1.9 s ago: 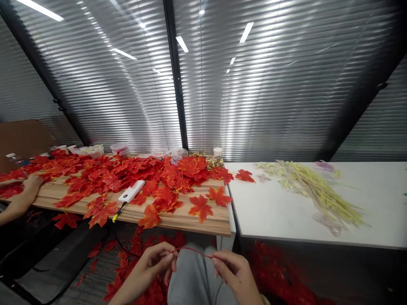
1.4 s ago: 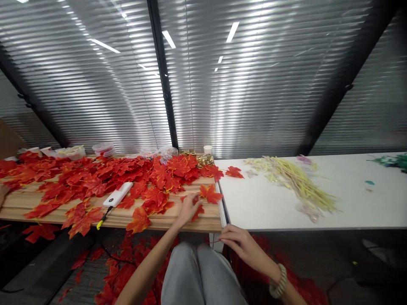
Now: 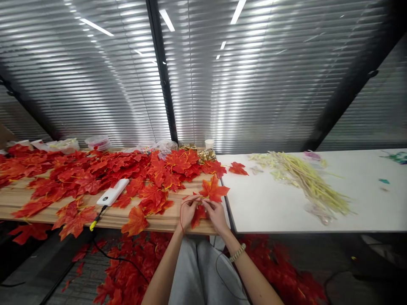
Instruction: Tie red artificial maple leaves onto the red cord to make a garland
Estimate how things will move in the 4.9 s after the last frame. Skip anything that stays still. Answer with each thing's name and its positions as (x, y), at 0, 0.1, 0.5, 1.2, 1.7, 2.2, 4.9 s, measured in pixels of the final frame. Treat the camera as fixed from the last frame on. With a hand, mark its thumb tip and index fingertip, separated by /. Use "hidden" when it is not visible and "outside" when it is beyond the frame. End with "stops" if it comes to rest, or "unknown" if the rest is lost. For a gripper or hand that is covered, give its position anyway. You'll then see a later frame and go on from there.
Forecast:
red cord: (217, 263) (216, 263) (216, 264) (216, 264) (216, 265) (215, 264) (205, 222)
right hand: (204, 202)/(201, 201) (204, 202)/(201, 201) (204, 202)/(201, 201) (205, 202)/(203, 203) (204, 202)/(202, 203) (204, 202)/(203, 202) (226, 224)/(221, 221)

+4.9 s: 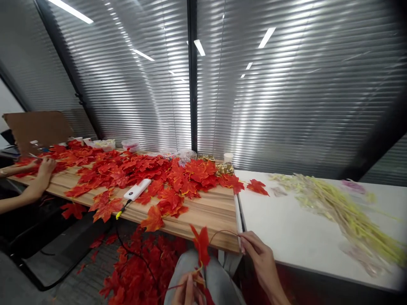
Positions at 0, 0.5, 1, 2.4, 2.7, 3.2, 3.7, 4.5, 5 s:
red cord: (219, 232) (194, 230) (195, 234) (196, 235) (220, 277) (225, 281) stops
red maple leaf sprig: hidden (195, 274) (196, 257) (199, 260) (201, 259) stops
orange-red maple leaf sprig: (153, 219) (153, 219) (153, 219) (192, 209) (205, 212) (210, 218) stops
right hand: (242, 239)/(236, 235) (208, 223)/(205, 223) (209, 223)/(205, 223) (210, 222)/(205, 220) (210, 222)/(205, 220) (211, 219)/(208, 218) (211, 219)/(209, 220) stops

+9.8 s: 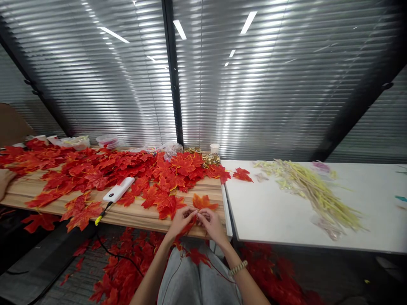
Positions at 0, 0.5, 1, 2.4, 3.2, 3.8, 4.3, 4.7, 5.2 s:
red cord: (216, 270) (216, 270) (216, 270) (216, 270) (216, 270) (185, 237) (179, 255) (182, 242) (206, 269)
red maple leaf sprig: (193, 253) (193, 253) (193, 253) (193, 253) (193, 253) (190, 254) (181, 260) (180, 258) (187, 254)
orange-red maple leaf sprig: (198, 209) (198, 210) (198, 209) (198, 210) (196, 209) (167, 216) (148, 228) (129, 239) (192, 199)
left hand: (197, 212)/(199, 214) (197, 212)/(198, 214) (197, 212)/(199, 213) (199, 215)/(199, 212) (194, 210)/(196, 213) (163, 212)/(163, 208) unknown

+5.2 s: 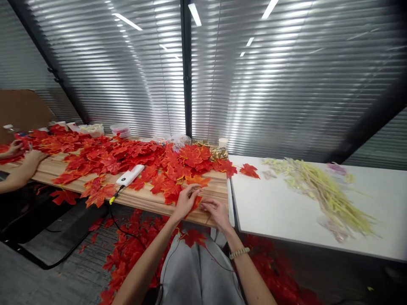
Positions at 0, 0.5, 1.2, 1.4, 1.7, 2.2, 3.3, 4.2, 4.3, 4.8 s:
red cord: (207, 251) (215, 250) (205, 241) (206, 238) (206, 237) (207, 238) (210, 237) (202, 205) (201, 206) (192, 199)
red maple leaf sprig: (190, 236) (198, 236) (191, 245) (194, 246) (198, 248) (200, 249) (206, 252) (196, 233) (194, 234) (191, 241)
orange-red maple leaf sprig: (197, 188) (203, 190) (201, 192) (198, 191) (196, 191) (197, 192) (200, 192) (167, 184) (164, 186) (164, 232)
left hand: (199, 192)/(201, 188) (206, 200)/(206, 203) (201, 196)/(202, 193) (203, 198)/(204, 196) (204, 199)/(205, 195) (205, 200)/(206, 195) (205, 200)/(210, 196) (175, 186)/(175, 182) (172, 187)/(172, 183) (174, 229)/(171, 219)
right hand: (204, 204)/(203, 203) (208, 198)/(207, 199) (206, 200)/(206, 198) (208, 200)/(207, 197) (210, 199)/(209, 196) (210, 200)/(210, 195) (209, 199)/(209, 196) (214, 216)/(211, 214) (214, 216)/(211, 213) (210, 199)/(209, 200)

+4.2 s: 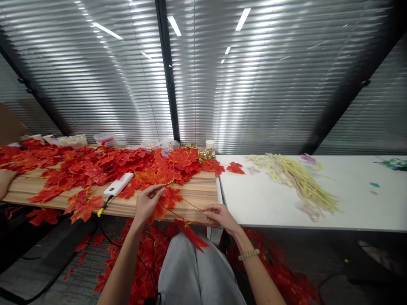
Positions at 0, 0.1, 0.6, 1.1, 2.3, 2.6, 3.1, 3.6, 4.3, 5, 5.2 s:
red cord: (193, 205) (192, 206) (183, 201) (186, 207) (183, 208) (191, 226) (175, 249) stops
red maple leaf sprig: (189, 233) (187, 234) (185, 242) hidden hidden hidden hidden hidden hidden hidden hidden
orange-red maple leaf sprig: (157, 189) (154, 191) (157, 236) (186, 244) (190, 250) (191, 254) (202, 257) (202, 255) stops
red maple leaf sprig: hidden hidden (158, 189) (158, 189) (169, 186) (189, 197) (196, 197) (195, 197) (195, 199) stops
left hand: (165, 189)/(165, 186) (162, 190)/(162, 187) (167, 232)/(164, 222) (173, 225)/(175, 217) (171, 181)/(175, 184) (191, 193)/(195, 197) (196, 199)/(197, 205) (196, 199)/(195, 201) (198, 200)/(197, 203) stops
right hand: (205, 214)/(202, 212) (205, 214)/(202, 212) (200, 198)/(200, 200) (201, 199)/(200, 198) (199, 200)/(198, 201) (198, 201)/(197, 202) (198, 200)/(197, 201) (198, 200)/(196, 201) (199, 200)/(199, 199) stops

